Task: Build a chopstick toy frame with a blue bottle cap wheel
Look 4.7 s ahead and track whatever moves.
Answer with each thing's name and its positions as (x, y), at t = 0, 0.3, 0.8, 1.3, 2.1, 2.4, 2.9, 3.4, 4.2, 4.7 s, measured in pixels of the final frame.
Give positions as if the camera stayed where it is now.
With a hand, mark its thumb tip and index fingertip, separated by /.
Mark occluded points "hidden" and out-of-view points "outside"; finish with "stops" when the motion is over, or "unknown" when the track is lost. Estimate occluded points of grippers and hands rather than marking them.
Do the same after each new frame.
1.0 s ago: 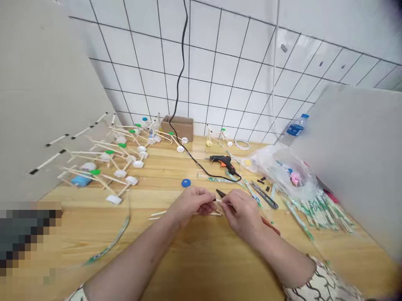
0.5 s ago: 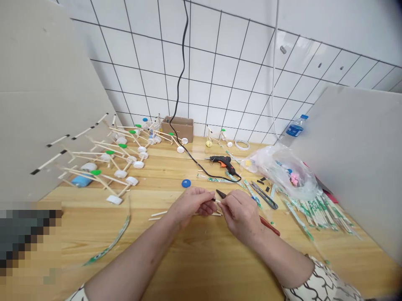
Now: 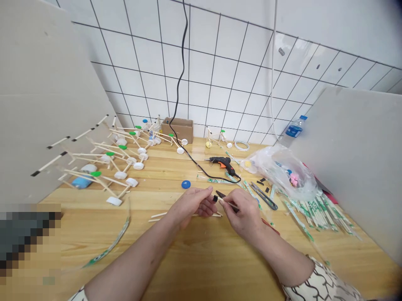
short wooden stick: (221, 201) (223, 198) (228, 198) (222, 208) (226, 201) (226, 196) (228, 193) (228, 193) (227, 198) (223, 186)
small black strip: (215, 199) (216, 200) (216, 201) (219, 216) (223, 214) (220, 204) (221, 199) (220, 200) (223, 211) (221, 195)
left hand: (218, 186)/(214, 202) (217, 187)/(215, 200) (218, 191)/(217, 200) (224, 212)/(220, 216) (228, 208)/(222, 216) (232, 211)/(223, 208) (227, 203)/(220, 202) (224, 203)/(218, 202) (226, 208)/(222, 214) (225, 198)/(221, 206)
right hand: (224, 200)/(225, 208) (222, 197)/(225, 204) (223, 198)/(222, 201) (223, 205)/(218, 210) (223, 193)/(228, 202) (227, 189)/(229, 196) (230, 186)/(232, 194) (230, 188)/(231, 195) (226, 193)/(229, 199) (218, 199)/(224, 203)

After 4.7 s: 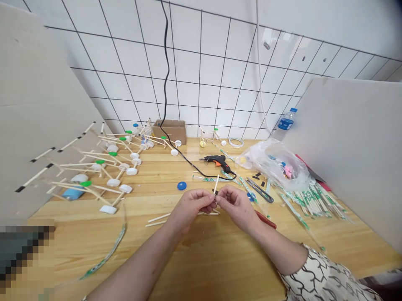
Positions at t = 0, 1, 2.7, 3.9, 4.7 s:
short wooden stick: (217, 184) (212, 194) (188, 174) stops
small black strip: (215, 193) (216, 207) (198, 180) stops
black hot glue gun: (217, 161) (217, 161) (232, 142) (239, 184) (235, 189)
left hand: (219, 196)/(216, 205) (220, 209)/(215, 209) (200, 185)/(195, 183) (195, 183)/(191, 184) (196, 184)/(191, 184)
right hand: (213, 198)/(219, 201) (217, 207)/(219, 208) (228, 153)/(232, 154) (229, 201)/(225, 193) (227, 206)/(225, 206)

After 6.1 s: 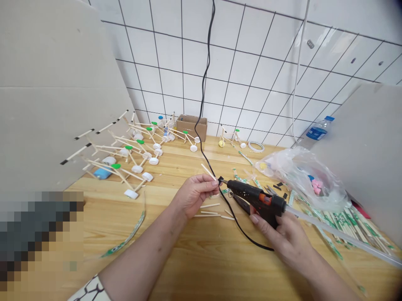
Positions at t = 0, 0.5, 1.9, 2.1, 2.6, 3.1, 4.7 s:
black hot glue gun: (259, 200) (259, 200) (259, 199) (259, 199) (260, 198) (259, 200) (233, 157)
right hand: (253, 216)/(248, 209) (253, 216)/(248, 207) (254, 215)/(250, 214) (254, 216)/(250, 213) (254, 214)/(251, 213) (254, 215)/(249, 213) (232, 154)/(233, 153)

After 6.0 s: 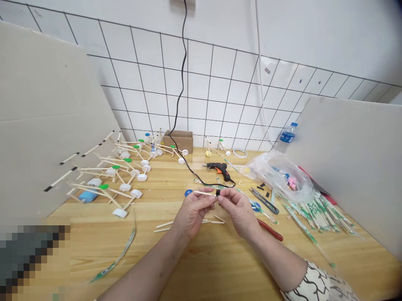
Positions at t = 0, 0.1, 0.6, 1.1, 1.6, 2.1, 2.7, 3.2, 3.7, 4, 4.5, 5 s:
short wooden stick: (207, 193) (208, 193) (210, 194) (212, 195) stops
small black strip: (218, 192) (219, 192) (221, 191) (223, 192) (223, 193) (224, 193) (224, 194) (224, 195) (225, 198) (224, 196) hidden hidden
left hand: (216, 198)/(213, 191) (215, 196)/(211, 189) (216, 196)/(210, 194) (217, 198)/(212, 197) (218, 196)/(214, 199) (218, 196)/(214, 201) (218, 195)/(214, 203) (218, 194)/(213, 205) (217, 195)/(214, 207) (217, 194)/(213, 205) stops
right hand: (217, 197)/(220, 197) (218, 196)/(221, 197) (220, 198)/(222, 193) (222, 198)/(224, 193) (222, 198)/(225, 193) (221, 197)/(224, 194) (221, 198)/(224, 194) (221, 198)/(224, 194) (220, 201)/(222, 196) (231, 193)/(227, 188) (226, 192)/(225, 198) (221, 199)/(224, 200)

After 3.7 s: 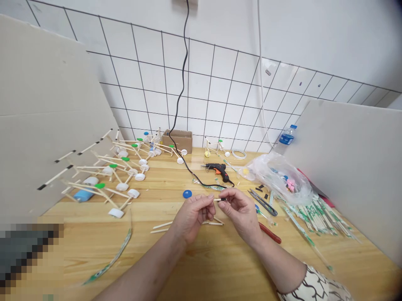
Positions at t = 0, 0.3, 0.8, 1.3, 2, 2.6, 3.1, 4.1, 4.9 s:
right hand: (219, 202)/(221, 198) (230, 194)/(226, 189) (225, 193)/(223, 200) (220, 200)/(223, 201) (217, 201)/(221, 203) (224, 192)/(229, 202) (219, 198)/(222, 205) (218, 198)/(223, 205) (223, 194)/(229, 206)

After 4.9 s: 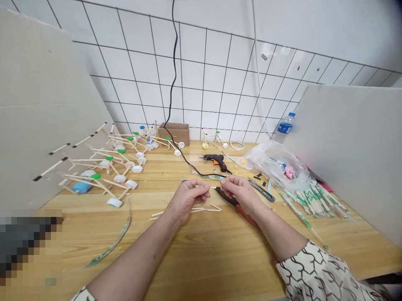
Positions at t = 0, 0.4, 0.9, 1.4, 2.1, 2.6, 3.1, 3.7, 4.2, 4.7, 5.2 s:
short wooden stick: (209, 186) (207, 187) (209, 188) (210, 189) (215, 185) (214, 186) (211, 187) (204, 184) (206, 185) (211, 188) (220, 195)
small black strip: (218, 188) (215, 193) (212, 199) hidden hidden hidden hidden (203, 195) hidden hidden hidden
small black strip: hidden hidden hidden hidden hidden hidden hidden (264, 184) (264, 183) (233, 181) (224, 189)
left hand: (213, 185)/(207, 192) (216, 190)/(209, 194) (213, 186)/(209, 190) (214, 187)/(209, 190) (211, 183)/(208, 191) (212, 183)/(205, 197) (216, 189)/(212, 192) (210, 183)/(205, 187) (211, 185)/(207, 190) (216, 189)/(213, 190) (224, 198)/(222, 192)
right hand: (219, 180)/(225, 191) (211, 193)/(214, 199) (212, 192)/(212, 202) (209, 198)/(211, 203) (211, 194)/(215, 200) (211, 195)/(216, 201) (208, 198)/(212, 204) (270, 182)/(266, 181) (268, 186)/(264, 185) (235, 185)/(235, 180) (222, 195)/(225, 192)

